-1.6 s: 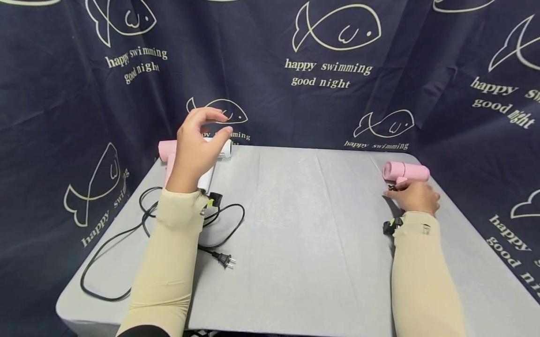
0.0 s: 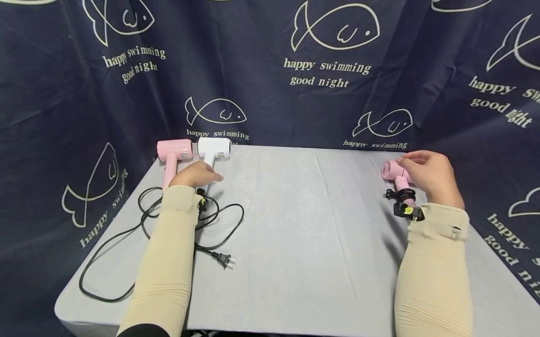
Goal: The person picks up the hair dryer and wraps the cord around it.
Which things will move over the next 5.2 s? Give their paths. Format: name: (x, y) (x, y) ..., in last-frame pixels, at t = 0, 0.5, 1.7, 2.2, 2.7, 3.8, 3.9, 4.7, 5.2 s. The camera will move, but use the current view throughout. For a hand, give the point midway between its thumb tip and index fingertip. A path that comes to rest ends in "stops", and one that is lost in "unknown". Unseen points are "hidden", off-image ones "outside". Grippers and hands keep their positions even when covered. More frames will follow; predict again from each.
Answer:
white hair dryer with black cord: (210, 159) (209, 159) (268, 107) (319, 125) (334, 135) (292, 157) (281, 144) (245, 114) (248, 135)
left hand: (222, 179) (213, 178) (270, 143) (306, 164) (306, 167) (279, 143) (269, 134) (231, 108) (235, 124)
right hand: (406, 158) (401, 159) (359, 146) (326, 143) (327, 147) (312, 157) (324, 146) (313, 154) (316, 163)

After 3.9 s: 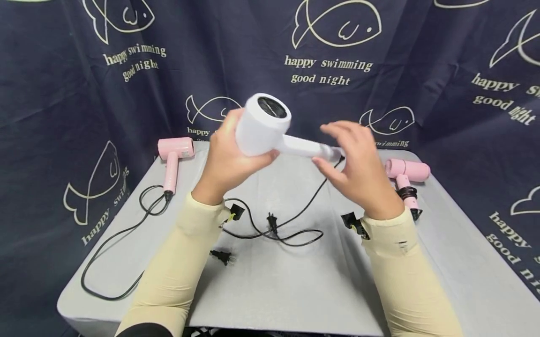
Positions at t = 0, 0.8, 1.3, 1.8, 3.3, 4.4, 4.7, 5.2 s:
white hair dryer with black cord: (280, 142) (247, 111) (252, 133) (241, 144) (233, 116) (247, 142) (246, 130) (241, 120)
left hand: (270, 132) (231, 106) (235, 122) (228, 128) (215, 105) (229, 125) (226, 117) (227, 109)
right hand: (324, 144) (313, 152) (316, 161) (327, 162) (318, 157) (335, 146) (318, 155) (306, 167)

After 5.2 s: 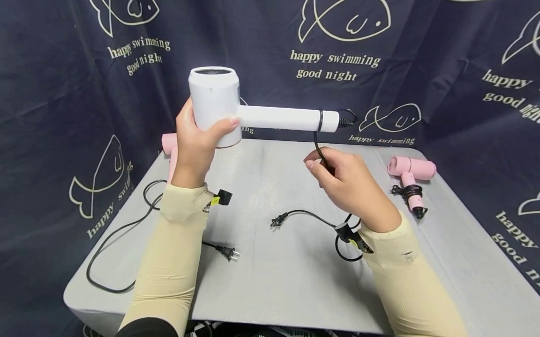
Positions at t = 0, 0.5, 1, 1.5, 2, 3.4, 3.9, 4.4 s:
white hair dryer with black cord: (248, 116) (255, 123) (258, 140) (256, 142) (258, 136) (225, 93) (235, 109) (251, 135)
left hand: (234, 104) (240, 111) (248, 124) (245, 126) (244, 120) (208, 91) (221, 101) (240, 120)
right hand: (313, 164) (319, 161) (334, 149) (338, 151) (329, 155) (304, 179) (328, 167) (346, 153)

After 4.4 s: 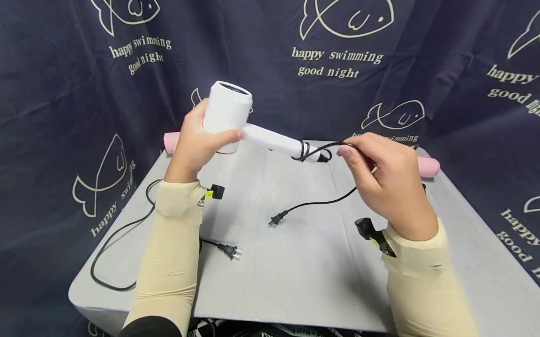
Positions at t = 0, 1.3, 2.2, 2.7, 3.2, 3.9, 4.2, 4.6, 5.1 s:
white hair dryer with black cord: (252, 133) (260, 133) (248, 108) (244, 115) (259, 135) (260, 144) (260, 132) (262, 123) (262, 119)
left hand: (240, 119) (242, 116) (233, 99) (229, 103) (247, 120) (245, 124) (243, 115) (246, 109) (247, 106)

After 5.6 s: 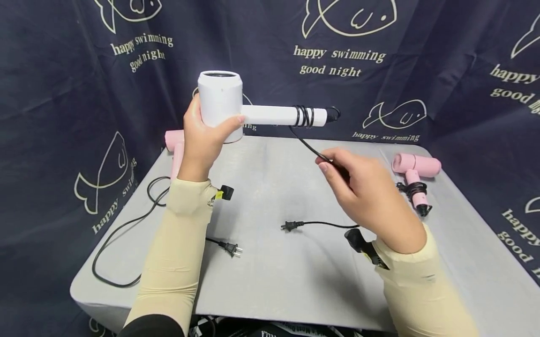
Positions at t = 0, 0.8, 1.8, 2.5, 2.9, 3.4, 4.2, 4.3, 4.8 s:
white hair dryer with black cord: (250, 114) (266, 140) (263, 131) (245, 106) (255, 116) (269, 140) (277, 151) (276, 147) (275, 131)
left hand: (237, 103) (254, 123) (244, 113) (226, 92) (239, 102) (257, 123) (261, 129) (261, 127) (257, 112)
right hand: (325, 166) (354, 142) (322, 159) (305, 171) (325, 161) (338, 154) (337, 156) (335, 154) (318, 158)

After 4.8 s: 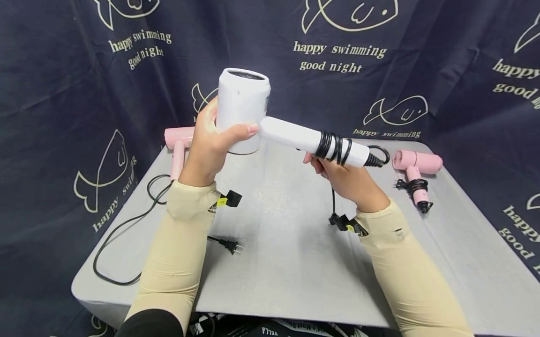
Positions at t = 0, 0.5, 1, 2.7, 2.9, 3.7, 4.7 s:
white hair dryer with black cord: (273, 129) (263, 111) (261, 112) (270, 137) (268, 128) (255, 105) (278, 148)
left hand: (255, 110) (245, 97) (246, 99) (251, 117) (247, 110) (237, 95) (267, 130)
right hand: (317, 156) (304, 165) (326, 163) unknown

